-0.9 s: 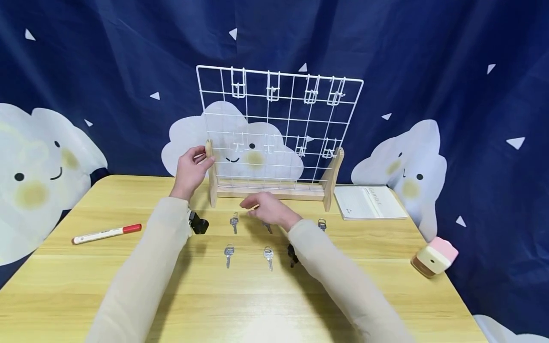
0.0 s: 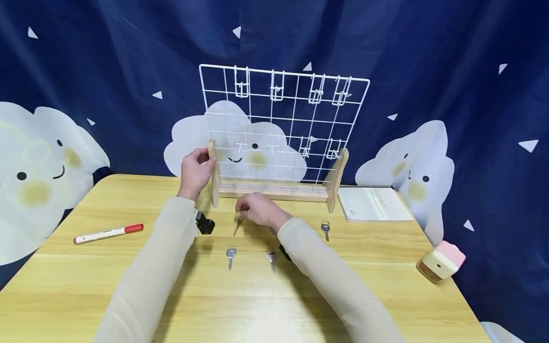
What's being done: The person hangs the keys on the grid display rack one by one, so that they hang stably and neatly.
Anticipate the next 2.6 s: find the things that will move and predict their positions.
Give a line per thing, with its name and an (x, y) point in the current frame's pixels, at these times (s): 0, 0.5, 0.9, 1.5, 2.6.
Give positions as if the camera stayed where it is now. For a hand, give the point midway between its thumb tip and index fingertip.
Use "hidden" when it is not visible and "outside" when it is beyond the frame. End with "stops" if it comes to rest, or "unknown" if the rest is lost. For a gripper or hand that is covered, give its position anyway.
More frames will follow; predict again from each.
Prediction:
silver key with ring: (238, 224) (241, 210) (246, 199) (249, 171) (242, 97)
right hand: (236, 215) (239, 202) (243, 188) (247, 156) (241, 81)

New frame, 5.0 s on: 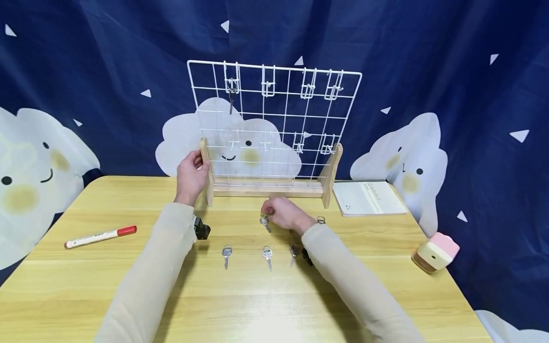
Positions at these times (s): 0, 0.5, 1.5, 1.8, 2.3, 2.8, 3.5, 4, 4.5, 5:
silver key with ring: (265, 222) (266, 223) (261, 201) (258, 193) (261, 183) (269, 165) (269, 137) (271, 105) (268, 102) (266, 101)
right hand: (265, 217) (264, 215) (259, 192) (256, 183) (260, 171) (268, 153) (271, 124) (274, 88) (271, 83) (276, 97)

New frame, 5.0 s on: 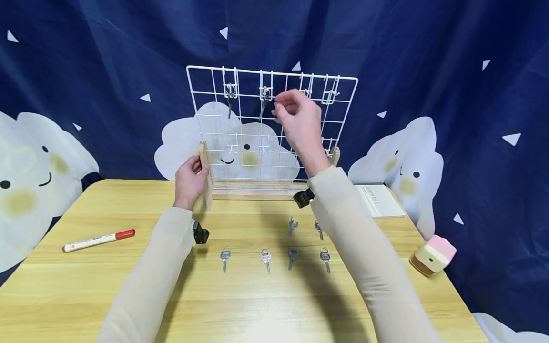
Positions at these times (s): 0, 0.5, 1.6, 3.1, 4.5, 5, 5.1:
silver key with ring: (293, 227) (293, 227) (293, 227) (291, 228) (289, 167) (294, 137) (295, 135)
right hand: (274, 101) (280, 155) (292, 218) (292, 216) (292, 159) (299, 123) (302, 121)

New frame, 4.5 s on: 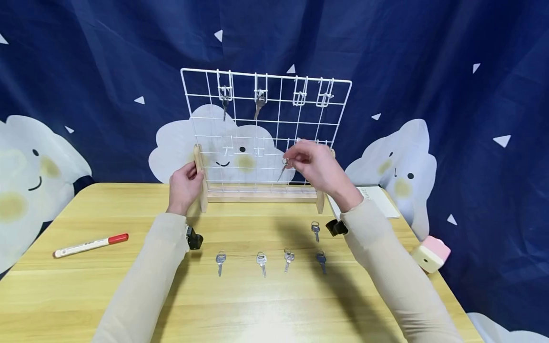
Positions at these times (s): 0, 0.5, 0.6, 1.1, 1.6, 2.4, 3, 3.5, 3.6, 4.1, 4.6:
silver key with ring: (284, 169) (289, 140) (291, 138) (301, 124) (303, 110) stops
right hand: (287, 161) (294, 125) (297, 123) (310, 107) (311, 93) (308, 122) (306, 193) (312, 214) (313, 216) (312, 224) (311, 227)

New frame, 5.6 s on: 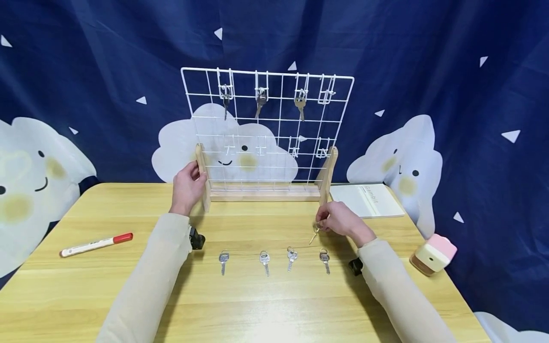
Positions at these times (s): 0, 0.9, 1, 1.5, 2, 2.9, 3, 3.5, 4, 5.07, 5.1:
silver key with ring: (315, 234) (316, 211) (315, 211) (317, 198) (317, 189) (322, 156) (323, 153) (327, 127) (336, 108) (326, 107) (326, 107)
right hand: (319, 225) (318, 205) (319, 203) (321, 189) (322, 176) (326, 143) (327, 140) (333, 111) (340, 88) (340, 103) (339, 105)

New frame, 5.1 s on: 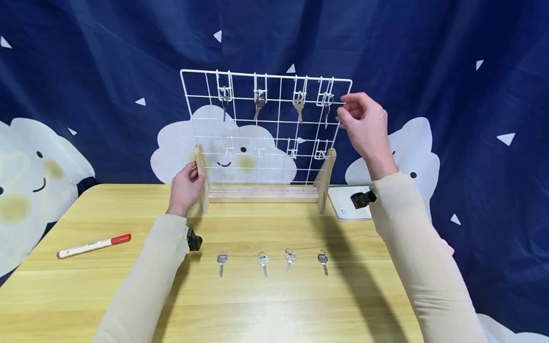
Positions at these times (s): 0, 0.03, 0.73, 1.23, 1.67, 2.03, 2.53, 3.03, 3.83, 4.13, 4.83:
silver key with ring: (221, 263) (221, 263) (221, 263) (221, 263) (221, 263) (221, 263) (221, 263) (221, 263) (222, 265) (222, 266) (234, 244)
right hand: (338, 105) (337, 108) (320, 171) (312, 194) (293, 214) (277, 225) (242, 242) (223, 256) (222, 258) (223, 258) (231, 232)

